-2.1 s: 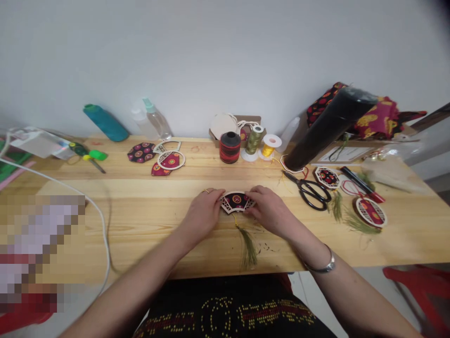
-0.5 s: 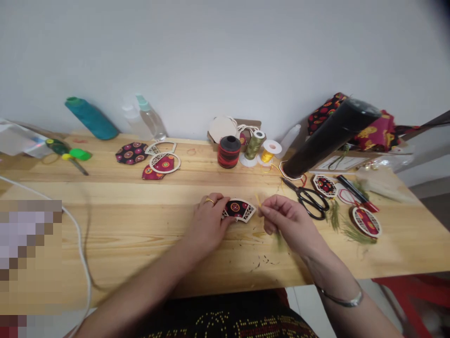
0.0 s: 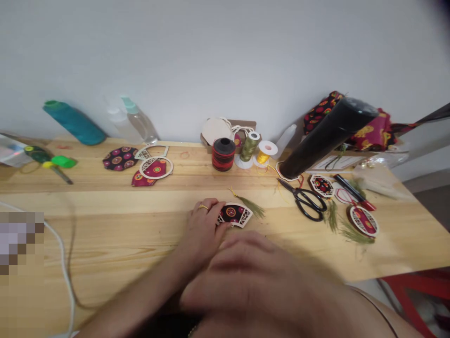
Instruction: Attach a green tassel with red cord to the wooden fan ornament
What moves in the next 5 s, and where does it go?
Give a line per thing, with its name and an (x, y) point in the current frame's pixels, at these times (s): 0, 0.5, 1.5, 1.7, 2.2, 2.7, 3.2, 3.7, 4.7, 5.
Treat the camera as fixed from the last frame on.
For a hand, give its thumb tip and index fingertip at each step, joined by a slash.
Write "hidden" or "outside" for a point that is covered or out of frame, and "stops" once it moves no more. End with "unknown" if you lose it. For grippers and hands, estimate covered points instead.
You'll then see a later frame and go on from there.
right hand: (233, 294)/(186, 303) (261, 207)/(249, 201) (236, 229)/(233, 205) (235, 227)/(234, 209) (237, 223)/(240, 209) (242, 216)/(243, 213) (238, 223)/(240, 209) (240, 222)/(243, 210) stops

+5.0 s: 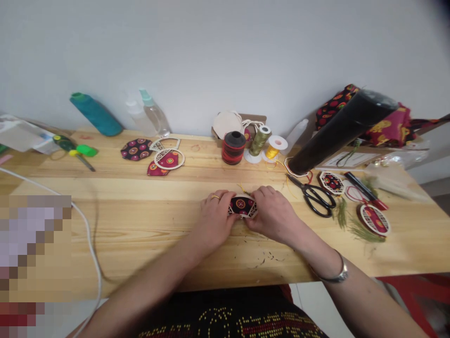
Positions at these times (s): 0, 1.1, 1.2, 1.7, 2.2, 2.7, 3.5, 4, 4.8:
wooden fan ornament with black patterned fabric: (242, 206) (245, 208) (247, 209) (252, 210) (251, 211) (248, 209) (247, 216) (247, 217) (243, 211)
left hand: (236, 211)/(237, 196) (234, 201)/(241, 198) (235, 202)/(241, 198) (236, 211)/(249, 208) (241, 212)/(240, 186) (247, 212)/(243, 186) (245, 219)/(257, 211) (247, 223)/(260, 211) (246, 216)/(252, 206)
right hand: (249, 213)/(253, 201) (252, 216)/(256, 201) (251, 221)/(257, 196) (258, 206)/(256, 207) (263, 202)/(261, 205) (258, 204)/(254, 207) (257, 216)/(253, 208) (260, 215)/(255, 211) (263, 210)/(255, 205)

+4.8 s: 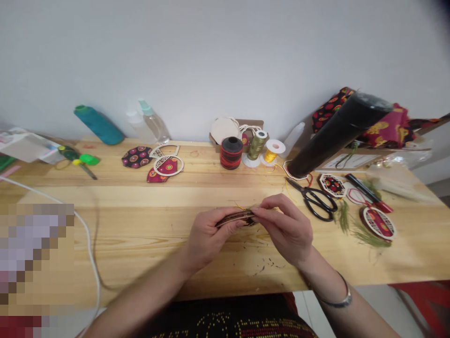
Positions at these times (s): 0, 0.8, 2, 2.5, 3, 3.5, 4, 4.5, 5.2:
wooden fan ornament with black patterned fabric: (240, 217) (240, 219) (245, 216) (235, 212) (234, 214) (238, 221) (241, 227) (240, 227) (240, 231)
left hand: (242, 222)/(248, 212) (242, 224)/(251, 211) (235, 217)/(233, 194) (225, 207)/(232, 188) (227, 209)/(231, 193) (231, 213)/(238, 196) (242, 228)/(248, 207) (242, 226)/(248, 210) (240, 221)/(246, 212)
right hand: (259, 216)/(251, 212) (261, 216)/(252, 216) (260, 222)/(257, 221) (242, 228)/(239, 229) (242, 227)/(240, 229) (238, 258)/(249, 198) (245, 265)/(239, 196) (244, 264)/(236, 197) (248, 276)/(237, 199)

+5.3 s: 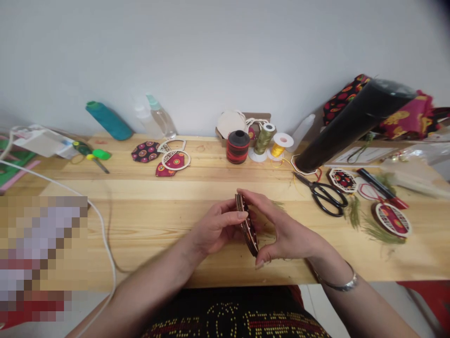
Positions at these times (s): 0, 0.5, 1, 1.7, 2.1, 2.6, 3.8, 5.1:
wooden fan ornament with black patterned fabric: (247, 223) (248, 224) (248, 225) (249, 224) (249, 224) (242, 212) (239, 207) (251, 220)
left hand: (248, 215)/(254, 205) (248, 216)/(253, 208) (249, 216)/(255, 207) (248, 216)/(256, 209) (249, 216)/(255, 210) (238, 204)/(245, 194) (237, 200)/(238, 189) (254, 222)/(259, 206)
right hand: (255, 265)/(244, 192) (256, 266)/(243, 193) (256, 268)/(243, 193) (257, 267)/(243, 193) (257, 269)/(243, 194) (244, 243)/(249, 197) (243, 214)/(244, 216) (262, 219)/(269, 225)

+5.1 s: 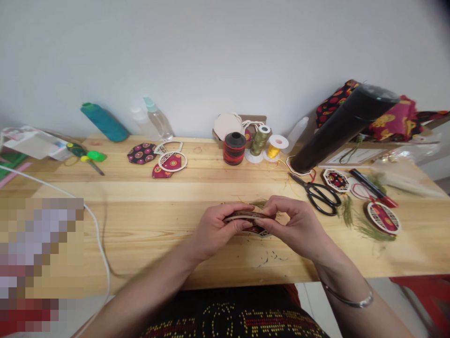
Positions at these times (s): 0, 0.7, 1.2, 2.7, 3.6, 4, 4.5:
wooden fan ornament with black patterned fabric: (247, 220) (247, 220) (245, 219) (229, 196) (227, 197) (228, 199) (230, 200)
green tassel with cord: (259, 204) (259, 204) (259, 204) hidden (241, 224) (238, 219) (238, 218)
left hand: (250, 222)/(255, 206) (251, 225)/(254, 202) (248, 221)/(255, 212) (222, 189)/(225, 185) (222, 189)/(225, 189) (223, 190)/(228, 190) (225, 191)/(231, 190)
right hand: (258, 218)/(265, 224) (256, 218)/(261, 224) (255, 218)/(261, 222) (245, 204)/(247, 205) (243, 222)/(242, 227) (243, 218)/(240, 222) (245, 215)/(241, 221)

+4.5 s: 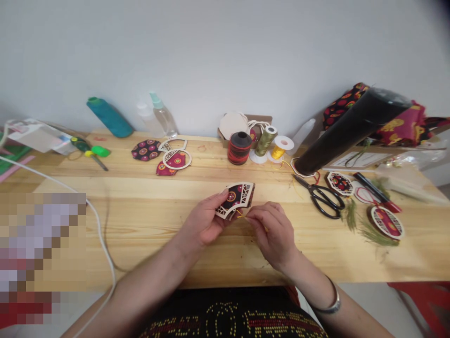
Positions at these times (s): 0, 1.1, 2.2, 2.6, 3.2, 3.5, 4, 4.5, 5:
green tassel with cord: (245, 218) (245, 219) (241, 219) (240, 222) (241, 224) (241, 227) (240, 223) (240, 223) (235, 226)
right hand: (251, 215)/(246, 221) (248, 216)/(246, 221) (244, 217)/(243, 210) (245, 217)/(241, 216) (251, 214)/(247, 216) (263, 217)/(254, 215) (244, 214)/(245, 212) (242, 213)/(241, 213) (243, 219)/(238, 220)

